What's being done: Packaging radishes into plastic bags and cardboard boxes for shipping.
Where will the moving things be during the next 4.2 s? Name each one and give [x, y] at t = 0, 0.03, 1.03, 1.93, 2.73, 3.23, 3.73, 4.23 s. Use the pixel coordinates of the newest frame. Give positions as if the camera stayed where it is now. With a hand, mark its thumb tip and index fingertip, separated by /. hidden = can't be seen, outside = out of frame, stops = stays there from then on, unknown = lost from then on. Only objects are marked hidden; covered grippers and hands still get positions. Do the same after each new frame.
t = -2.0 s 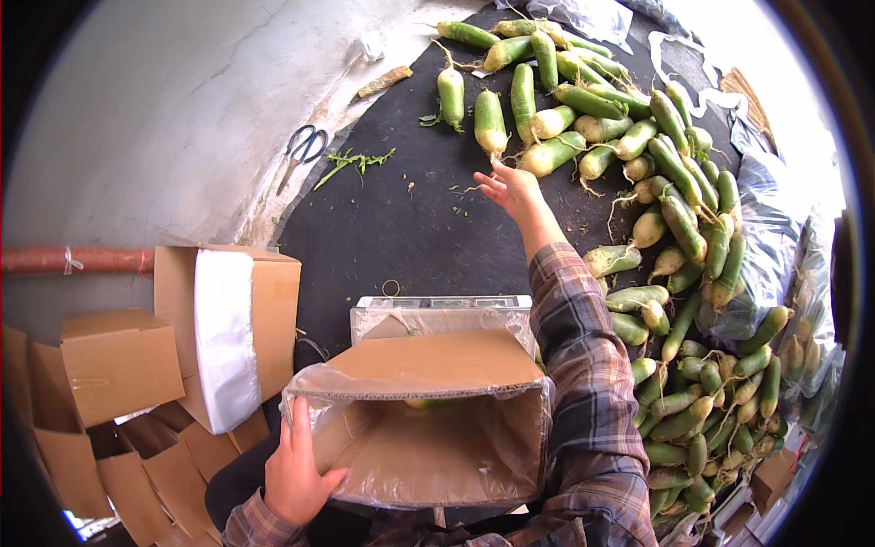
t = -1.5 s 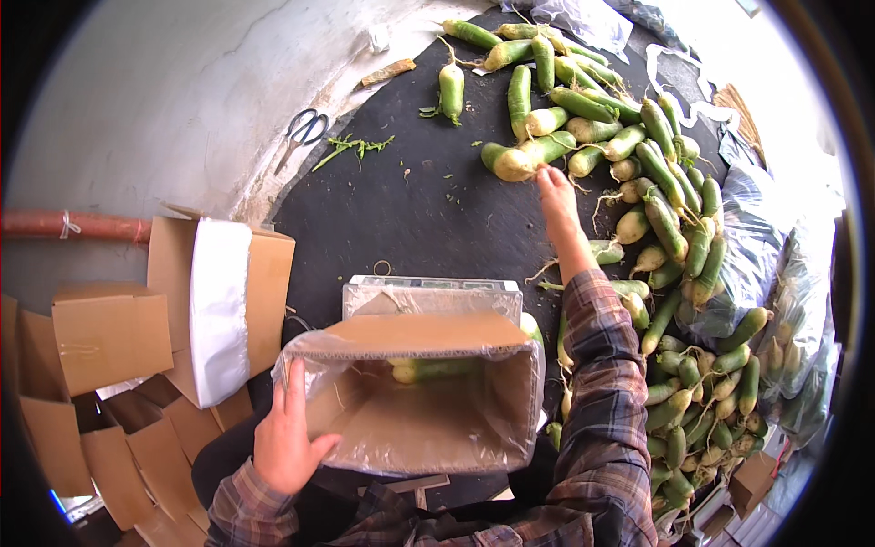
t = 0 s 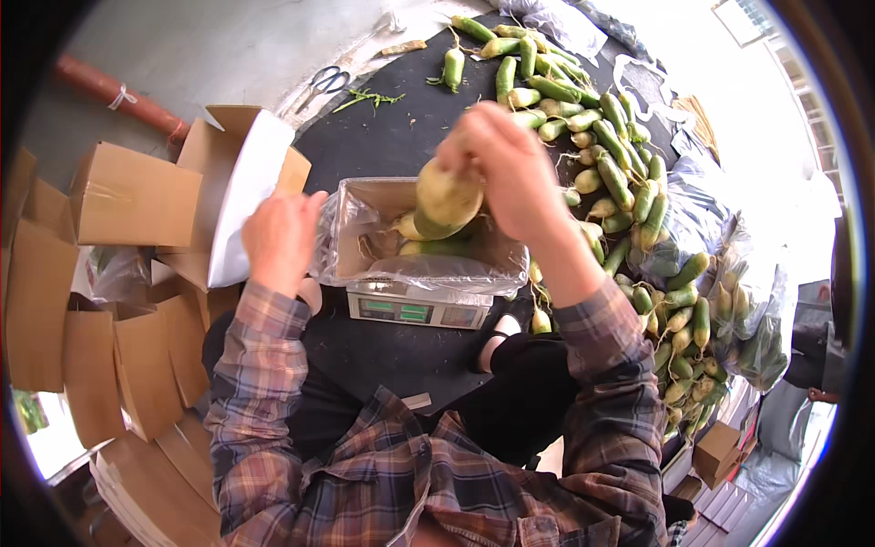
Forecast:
open brown cardboard box: [427, 235] [427, 235] [469, 221] [453, 205] [453, 210] [452, 228] [475, 220] [481, 231]
clear plastic liner bag: [417, 246] [417, 246] [461, 222] [449, 221] [449, 219] [447, 238] [464, 229] [477, 238]
green radish with pale root end: [446, 198] [449, 203] hidden [451, 261] stops
green radish with pale root end: [526, 120] [526, 120] [526, 120] [529, 121] [557, 137] [463, 224] [449, 220] [447, 224]
left hand: [325, 205]/[314, 213] [316, 205]/[307, 210] [337, 249]/[334, 180] [342, 256]/[323, 199] [335, 260]/[348, 198] [338, 248]/[352, 192] [334, 253]/[351, 191] [336, 252]/[340, 191]
right hand: [485, 119]/[481, 144] [458, 134]/[457, 158] [378, 280]/[378, 265] [498, 141]/[500, 134] [599, 112]/[596, 107] [473, 204]/[464, 202] [385, 240]/[383, 232] [535, 175]/[530, 168]

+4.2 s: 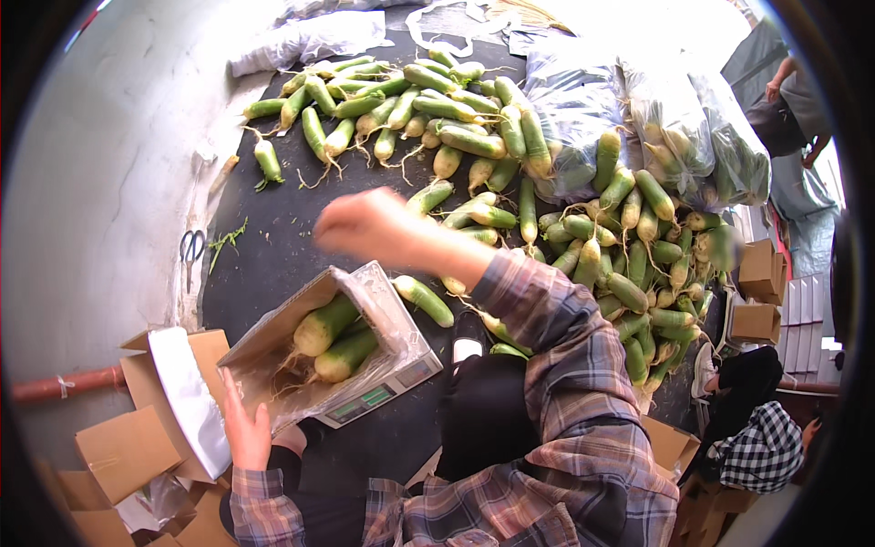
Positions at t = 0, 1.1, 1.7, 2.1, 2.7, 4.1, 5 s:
large green radish with pale root end: [536, 142] [539, 153] [496, 196] [263, 357] [272, 383] [298, 371] [298, 371]
left hand: [259, 411]/[226, 367] [255, 407]/[221, 374] [276, 397]/[225, 361] [288, 403]/[228, 361] [296, 408]/[229, 359] [259, 396]/[224, 360] [228, 381]/[214, 365]
right hand: [340, 243]/[334, 238] [537, 195]/[543, 194] [547, 149]/[528, 154] [238, 277]/[256, 291] [237, 364]/[254, 363] [288, 327]/[288, 319] [551, 324]/[547, 322]

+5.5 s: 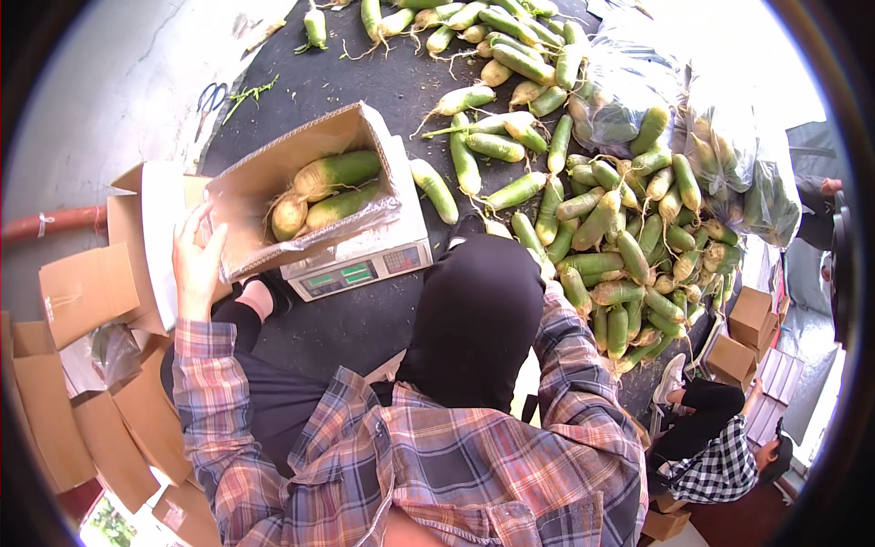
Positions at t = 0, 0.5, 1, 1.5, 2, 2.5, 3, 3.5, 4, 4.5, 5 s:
large green radish with pale root end: [288, 216] [288, 216] [284, 211] [304, 172] [311, 177] [291, 198] [284, 204] [317, 199] [314, 191] [327, 185] [336, 181]
left hand: [223, 224]/[213, 200] [266, 218]/[261, 188] [270, 207]/[271, 203] [245, 155]/[249, 157] [372, 168]/[372, 160] [358, 189]/[357, 186] [345, 174]/[345, 169] [290, 234]/[289, 189] [297, 228]/[283, 208] [314, 226]/[303, 186] [283, 224]/[274, 175]
right hand: [508, 258]/[507, 258] [483, 146]/[477, 141] [498, 201]/[492, 199] [498, 212]/[492, 210] [493, 215]/[487, 213] [434, 149]/[434, 141] [356, 172]/[363, 173] [390, 168]/[397, 162] [369, 181]/[372, 176] [376, 194]/[374, 185] [479, 183]/[476, 180]

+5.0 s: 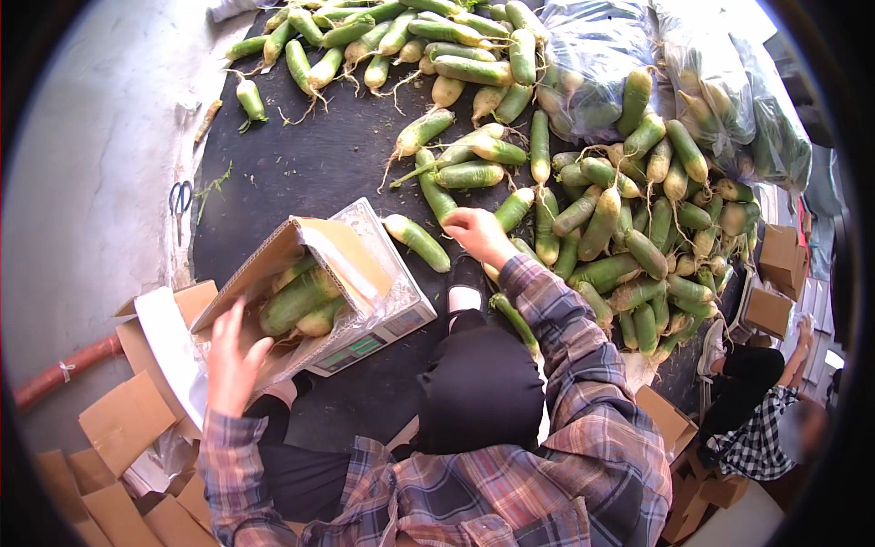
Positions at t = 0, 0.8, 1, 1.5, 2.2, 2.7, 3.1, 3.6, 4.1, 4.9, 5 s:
open brown cardboard box: [294, 301] [288, 319] [289, 321] [290, 317] [284, 309] [289, 302] [284, 301] [292, 306] [286, 328] [287, 319] [288, 318]
clear plastic liner bag: [301, 315] [292, 325] [295, 326] [295, 323] [283, 324] [285, 329] [277, 321] [295, 319] [290, 332] [280, 331] [280, 332]
slim green radish with pale root end: [469, 175] [470, 180] [469, 183] [455, 197] [473, 171] [239, 367] [254, 359] [269, 351] stops
plump green radish with tan root end: [488, 101] [488, 101] [488, 101] [488, 101] [488, 101] [488, 101] [488, 101] [488, 101] [479, 100] [433, 128] [434, 123]
left hand: [266, 346]/[242, 303] [194, 356]/[169, 337] [201, 358]/[176, 337] [207, 363]/[184, 341] [228, 377]/[190, 346] [247, 381]/[204, 338] [242, 382]/[204, 341] [212, 363]/[184, 336] [198, 364]/[175, 344] [208, 358]/[183, 337] [207, 356]/[183, 336]
right hand: [449, 231]/[447, 226] [505, 180]/[505, 166] [501, 185]/[502, 174] [494, 208]/[497, 202] [546, 158]/[536, 164] [230, 349]/[239, 335] [274, 349]/[276, 338] [485, 148]/[488, 145] [480, 113]/[486, 112] [446, 89]/[442, 87] [445, 81]/[440, 79]

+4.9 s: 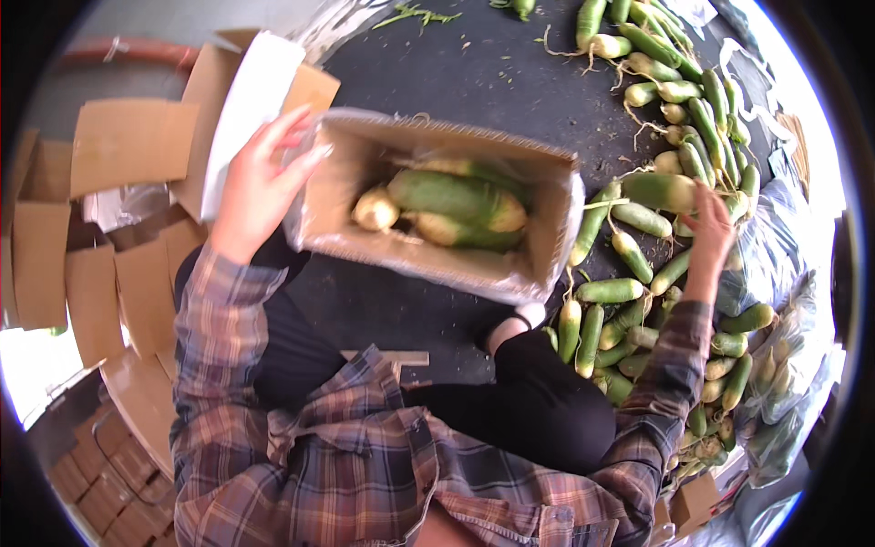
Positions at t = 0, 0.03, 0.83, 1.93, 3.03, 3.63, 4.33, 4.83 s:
open brown cardboard box: [437, 202] [439, 202] [446, 186] stops
clear plastic liner bag: [435, 213] [435, 215] [392, 213] [392, 213] [412, 215] [361, 289] [356, 233] [383, 264]
plump green radish with tan root end: [660, 191] [671, 196] [310, 209] [412, 219] [412, 219] [412, 219] [412, 219] hidden
left hand: [316, 156]/[307, 110] [318, 155]/[308, 110] [291, 128]/[285, 93] [279, 131]/[276, 101] [317, 131]/[328, 130] [270, 177]/[284, 207] [320, 190]/[366, 136] [406, 229]/[393, 218]
right hand: [702, 189]/[697, 181] [715, 192]/[709, 182] [384, 116]/[389, 102] [651, 175]/[647, 152] [571, 224]/[582, 224] [573, 197]/[542, 193] [357, 177]/[390, 120] [406, 171]/[387, 139]

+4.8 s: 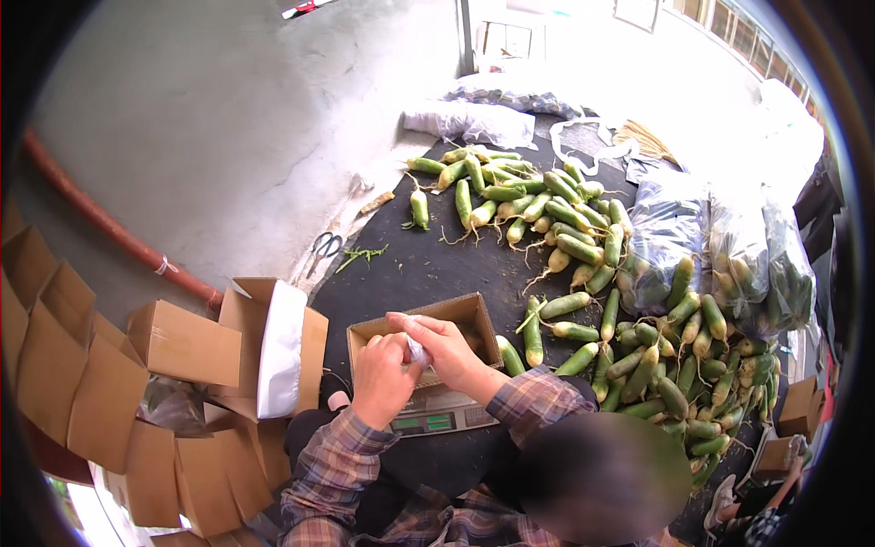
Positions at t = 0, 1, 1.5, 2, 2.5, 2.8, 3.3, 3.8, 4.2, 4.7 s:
open brown cardboard box: [424, 347] [424, 347] [424, 347] [424, 347] [424, 347] [424, 347] [424, 347] [414, 337] [458, 308] [673, 416]
clear plastic liner bag: [414, 353] [423, 357] [420, 355] [418, 357] [417, 354] [420, 355] [412, 344] [408, 341] [477, 281] [691, 395]
left hand: [415, 355]/[407, 352] [381, 345]/[379, 349] [374, 330]/[374, 336] [404, 334]/[413, 342] [388, 344]/[369, 347] [391, 350]/[371, 343] [406, 357]/[403, 357] [325, 316]/[330, 311] [278, 300]/[283, 294] [317, 301]/[320, 297]
right hand: [407, 325]/[390, 322] [464, 364]/[458, 367] [456, 333]/[443, 335] [419, 324]/[409, 325] [458, 357]/[457, 358] [454, 357]/[456, 349] [428, 390]/[430, 369] [406, 373]/[407, 366] [464, 325]/[464, 315] [659, 433]/[667, 426]

